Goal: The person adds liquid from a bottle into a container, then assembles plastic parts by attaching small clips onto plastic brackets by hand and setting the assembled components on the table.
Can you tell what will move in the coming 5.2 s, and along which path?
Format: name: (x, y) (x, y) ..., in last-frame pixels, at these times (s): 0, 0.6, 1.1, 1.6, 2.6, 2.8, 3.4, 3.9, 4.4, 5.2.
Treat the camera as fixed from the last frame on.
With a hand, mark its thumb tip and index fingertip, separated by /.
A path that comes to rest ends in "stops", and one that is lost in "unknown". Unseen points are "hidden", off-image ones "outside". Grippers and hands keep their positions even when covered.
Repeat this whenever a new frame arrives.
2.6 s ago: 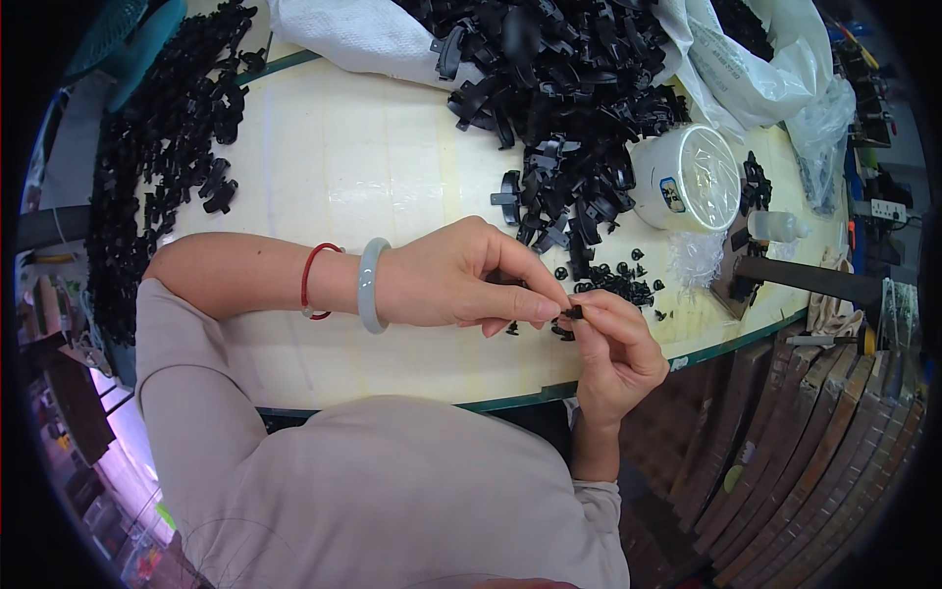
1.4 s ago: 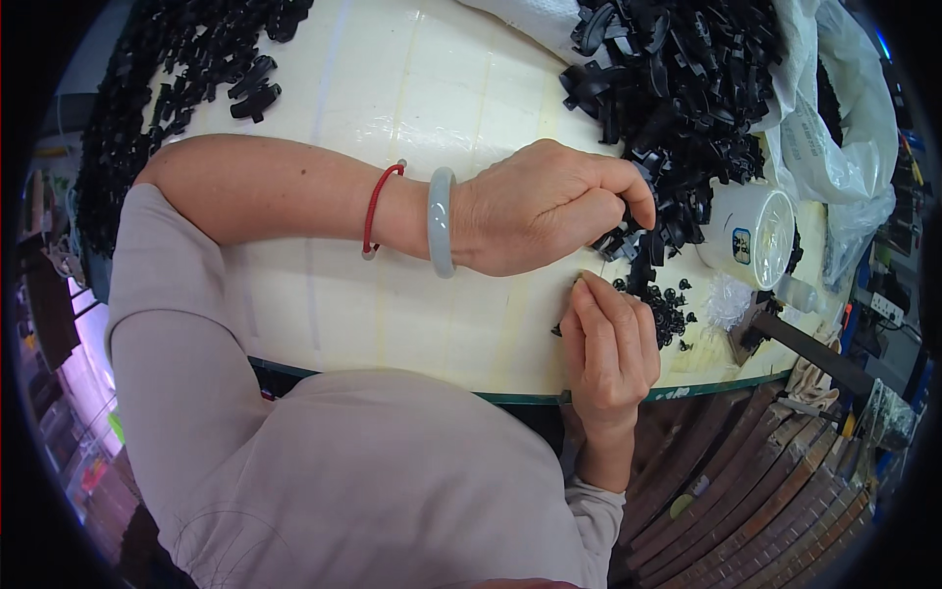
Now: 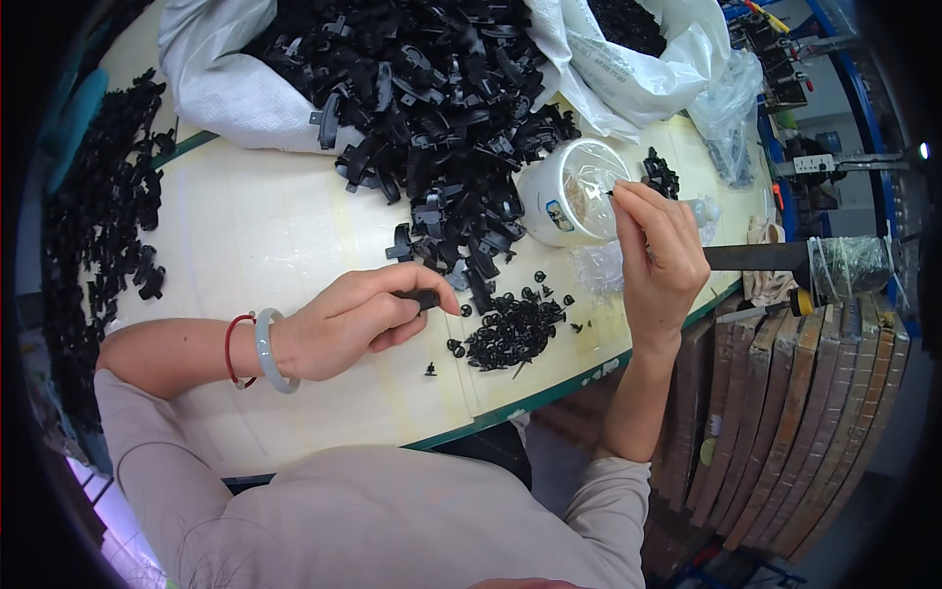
black plastic bracket: (421, 299) (445, 332) (448, 323) (440, 329) (260, 248) (230, 233) stops
black plastic bracket: (400, 243) (400, 243) (400, 243) (400, 243) (400, 243) (413, 249) (409, 246) (406, 268) (452, 298) (463, 309)
small black clip: (609, 193) (597, 254) (482, 305) (459, 312) hidden hidden hidden hidden hidden hidden
small black clip: hidden hidden hidden hidden hidden (541, 334) (613, 205) (619, 216) (510, 301) (480, 300)
left hand: (408, 307)/(445, 317) (436, 326)/(462, 328) (441, 320)/(467, 293) (435, 326)/(459, 302) (380, 247)/(380, 204) (401, 259)/(403, 218) (405, 266)/(405, 232) (389, 271)/(395, 248) (440, 314)/(481, 268) (451, 311)/(474, 284)
right hand: (624, 207)/(629, 192) (601, 266)/(607, 245) (491, 320)/(494, 301) (469, 324)/(468, 311) (497, 375)/(497, 361) (537, 347)/(543, 329) (628, 219)/(632, 199) (627, 229)/(631, 205) (513, 315)/(517, 291) (493, 312)/(491, 294)

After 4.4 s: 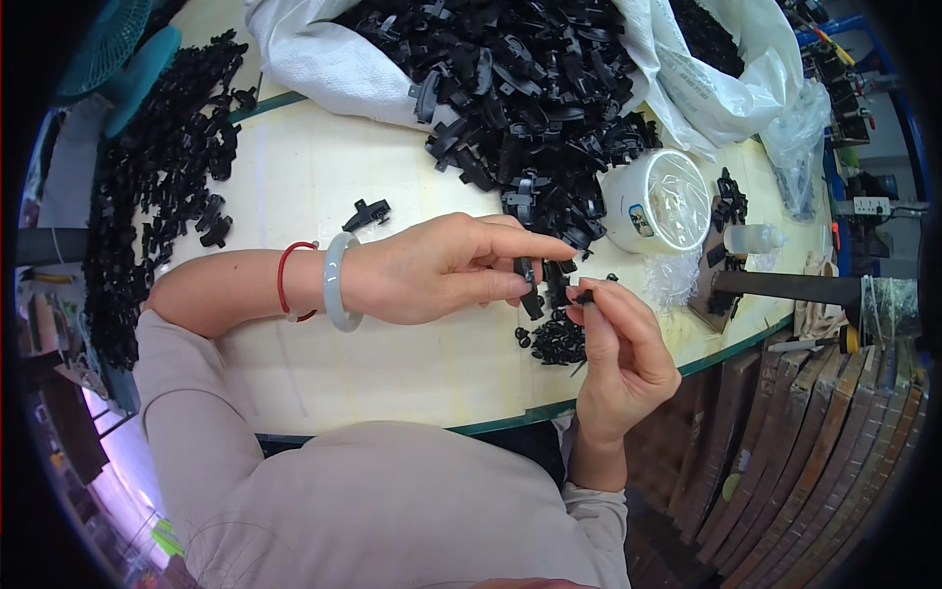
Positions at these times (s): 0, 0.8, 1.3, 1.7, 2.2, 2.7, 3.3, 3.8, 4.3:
black plastic bracket: (528, 287) (539, 299) (534, 308) (444, 254) (410, 233) (374, 210) stops
black plastic bracket: hidden hidden hidden (490, 252) (490, 252) (492, 266) (503, 318) (512, 322) (523, 301)
small black clip: (584, 297) (555, 292) (545, 294) (455, 242) hidden hidden hidden hidden hidden
small black clip: hidden hidden hidden hidden hidden (621, 324) (630, 315) (685, 219) (687, 245)
left hand: (514, 301)/(558, 262) (527, 299)/(551, 276) (523, 307)/(544, 281) (428, 251)/(439, 225) (413, 233)/(427, 196) (471, 282)/(490, 264) (511, 320)/(530, 305) (504, 321)/(533, 306) (515, 297)/(537, 287)
right hand: (584, 312)/(593, 288) (565, 306)/(568, 288) (552, 311)/(557, 294) (573, 324)/(594, 293) (556, 337)/(564, 330) (635, 337)/(626, 304) (640, 325)/(638, 296) (695, 233)/(702, 215) (683, 260)/(693, 239)

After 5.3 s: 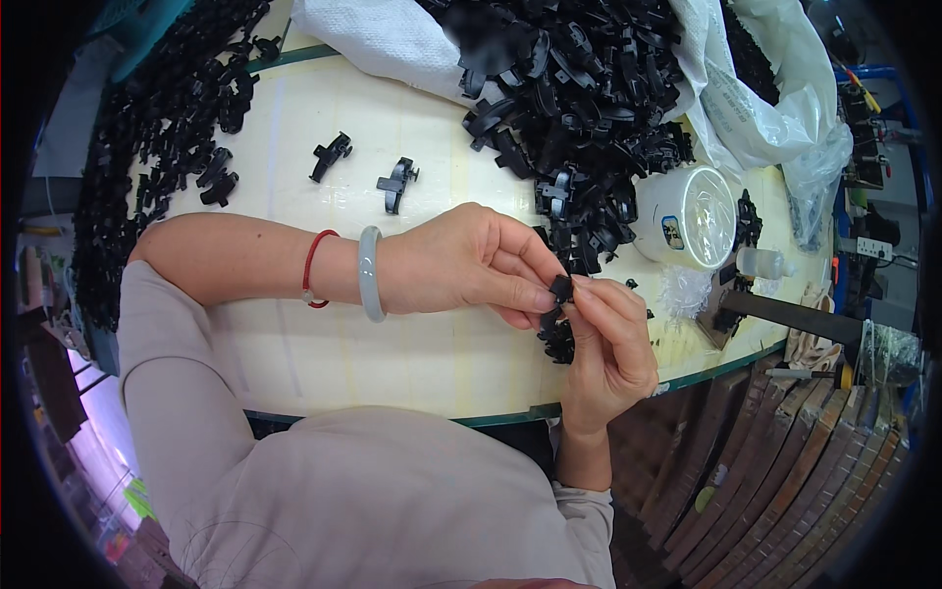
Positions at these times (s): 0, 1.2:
black plastic bracket: (556, 299) (364, 154)
left hand: (548, 302)/(558, 294) (497, 265)/(539, 254)
right hand: (569, 305)/(576, 292) (627, 332)/(640, 325)

